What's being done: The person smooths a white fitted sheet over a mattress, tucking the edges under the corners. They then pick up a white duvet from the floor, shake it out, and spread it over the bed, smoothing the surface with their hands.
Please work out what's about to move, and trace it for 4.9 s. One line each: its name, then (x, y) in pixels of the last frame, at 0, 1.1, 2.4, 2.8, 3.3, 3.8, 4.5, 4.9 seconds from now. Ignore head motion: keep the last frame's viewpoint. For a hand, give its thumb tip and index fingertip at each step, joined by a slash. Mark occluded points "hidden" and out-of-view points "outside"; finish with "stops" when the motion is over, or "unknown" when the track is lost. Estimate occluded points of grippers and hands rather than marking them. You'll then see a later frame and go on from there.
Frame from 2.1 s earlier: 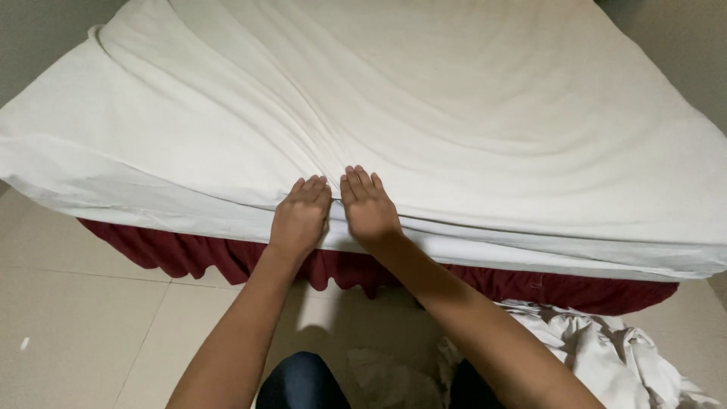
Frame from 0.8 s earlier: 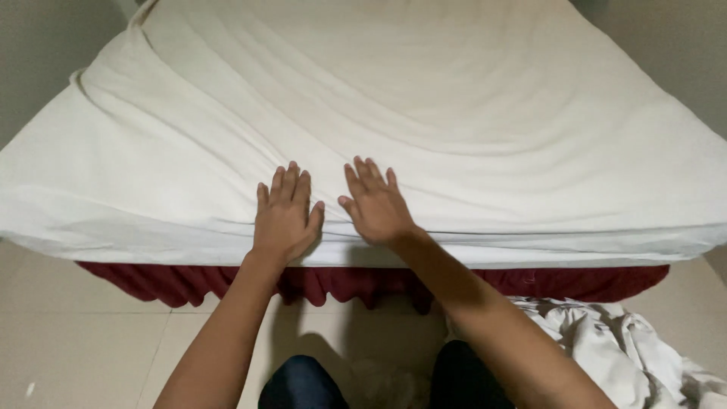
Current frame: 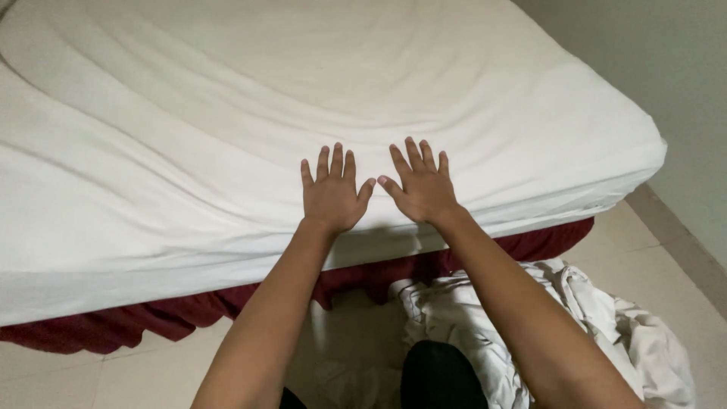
white duvet: (557, 335) (557, 335) (557, 335) (557, 335) (557, 335) (557, 335) outside (650, 408)
left hand: (371, 181)/(347, 152) (361, 186)/(328, 156) (450, 198)/(421, 164) (473, 189)/(451, 155) (593, 277)/(604, 240) (627, 349)/(658, 328) outside/(666, 368) (626, 400)/(643, 377)
right hand: (378, 179)/(393, 147) (384, 183)/(389, 149) (469, 193)/(477, 162) (497, 197)/(504, 159) (618, 261)/(642, 226) (679, 376)/(725, 350) outside/(710, 389) outside/(692, 388)

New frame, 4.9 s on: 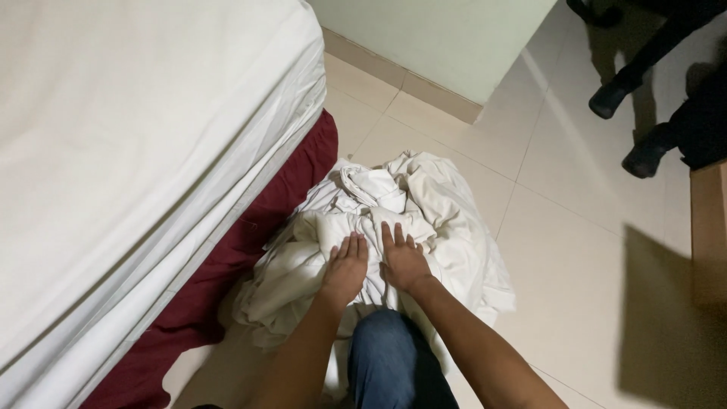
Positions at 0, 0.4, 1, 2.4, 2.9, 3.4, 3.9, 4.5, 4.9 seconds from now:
white duvet: (375, 256) (373, 270) (351, 338) (89, 286) (81, 312) (252, 282) (302, 285) (284, 332) outside
left hand: (358, 262)/(360, 235) (357, 239)/(365, 210) (311, 188)/(311, 125) outside outside (235, 296)/(209, 180) (256, 219)/(245, 191) (212, 243)/(211, 210) (97, 270)/(100, 277)
right hand: (381, 270)/(385, 221) (387, 244)/(389, 211) (361, 170)/(350, 123) outside outside (294, 292)/(284, 193) (336, 250)/(333, 211) (350, 234)/(324, 204) (297, 228)/(272, 200)

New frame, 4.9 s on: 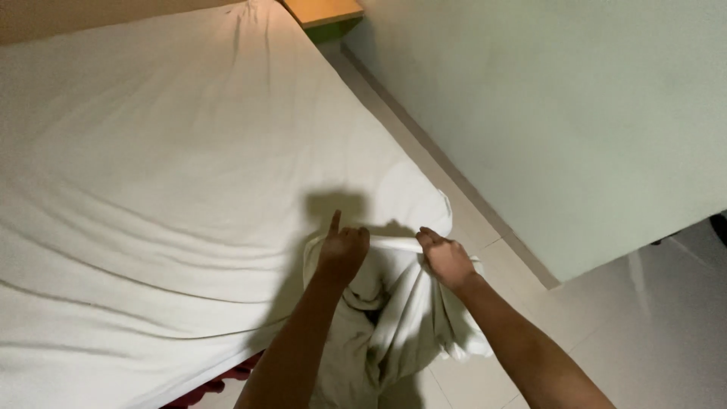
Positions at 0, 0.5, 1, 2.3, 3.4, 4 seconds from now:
white duvet: (392, 312) (350, 299) (327, 326) (351, 309) (338, 290) (345, 296)
left hand: (357, 239)/(356, 241) (257, 177)/(261, 177) (253, 247)/(253, 225) (343, 296)/(332, 271) (333, 294)/(324, 273) (330, 299)/(333, 280)
right hand: (429, 257)/(423, 240) (361, 165)/(345, 144) (334, 229)/(312, 199) (372, 299)/(383, 260) (350, 310)/(351, 284) (362, 325)/(360, 287)

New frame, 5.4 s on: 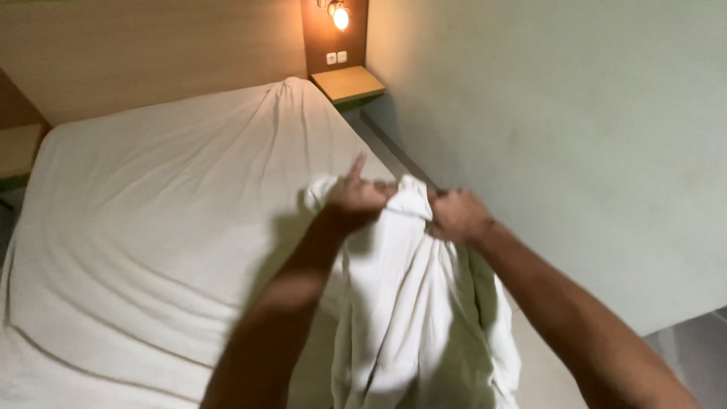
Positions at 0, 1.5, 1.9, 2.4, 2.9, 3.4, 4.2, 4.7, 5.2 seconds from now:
white duvet: (409, 301) (321, 321) stops
left hand: (385, 195)/(394, 191) (284, 247)/(267, 227) (266, 270)/(248, 252) (214, 318)/(185, 304) (143, 372)/(113, 363) (114, 388)/(91, 369) (270, 350)/(255, 323) (310, 374)/(298, 350) (296, 377)/(282, 357)
right hand: (436, 228)/(446, 218) (354, 235)/(347, 207) (346, 256)/(339, 229) (296, 273)/(285, 244) (254, 303)/(245, 273) (251, 295)/(248, 262) (354, 325)/(355, 286) (393, 352)/(391, 313) (360, 366)/(348, 332)

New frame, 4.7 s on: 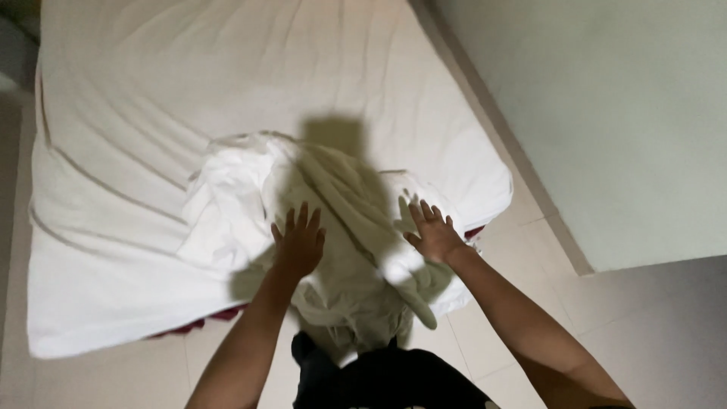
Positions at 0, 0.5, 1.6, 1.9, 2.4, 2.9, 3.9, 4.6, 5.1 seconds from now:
white duvet: (335, 239) (335, 239) (335, 239) (335, 239) (335, 239) (335, 239) (322, 217) (324, 224) (321, 210)
left hand: (323, 234)/(317, 211) (311, 233)/(301, 213) (274, 220)/(250, 218) (279, 231)/(255, 230) (306, 266)/(285, 269) (323, 265)/(308, 268) (322, 281)/(332, 300) (299, 271)/(312, 272) (270, 231)/(273, 234)
right hand: (405, 237)/(414, 203) (370, 239)/(367, 207) (314, 177)/(291, 160) (313, 188)/(288, 173) (322, 225)/(297, 214) (314, 244)/(295, 234) (328, 261)/(326, 255) (324, 251)/(314, 248) (319, 246)/(313, 231)

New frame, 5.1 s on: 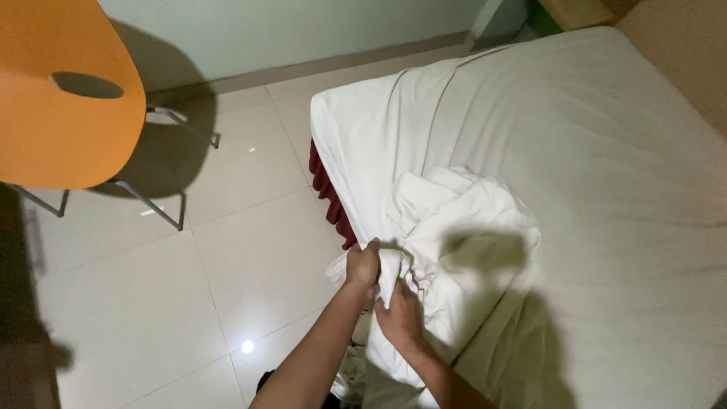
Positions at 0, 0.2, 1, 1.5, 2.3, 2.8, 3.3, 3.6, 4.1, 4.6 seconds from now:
white duvet: (443, 290) (439, 289) (428, 282) (427, 275) (435, 263) (444, 229) (429, 256) (434, 245) (448, 244) (463, 247)
left hand: (374, 242)/(371, 245) (383, 248)/(380, 254) (391, 237)/(397, 222) (422, 203)/(427, 192) (353, 114)/(353, 109) outside (457, 61)/(486, 34) (431, 45)/(453, 30) (515, 55)/(531, 38) (541, 109)/(575, 22)
right hand: (379, 299)/(392, 284) (426, 281)/(429, 262) (490, 256)/(497, 225) (454, 205)/(441, 195) (596, 191)/(585, 173) (614, 174)/(597, 153) (471, 100)/(481, 67) (557, 56)/(534, 18) (511, 135)/(549, 72) (679, 35)/(641, 16)

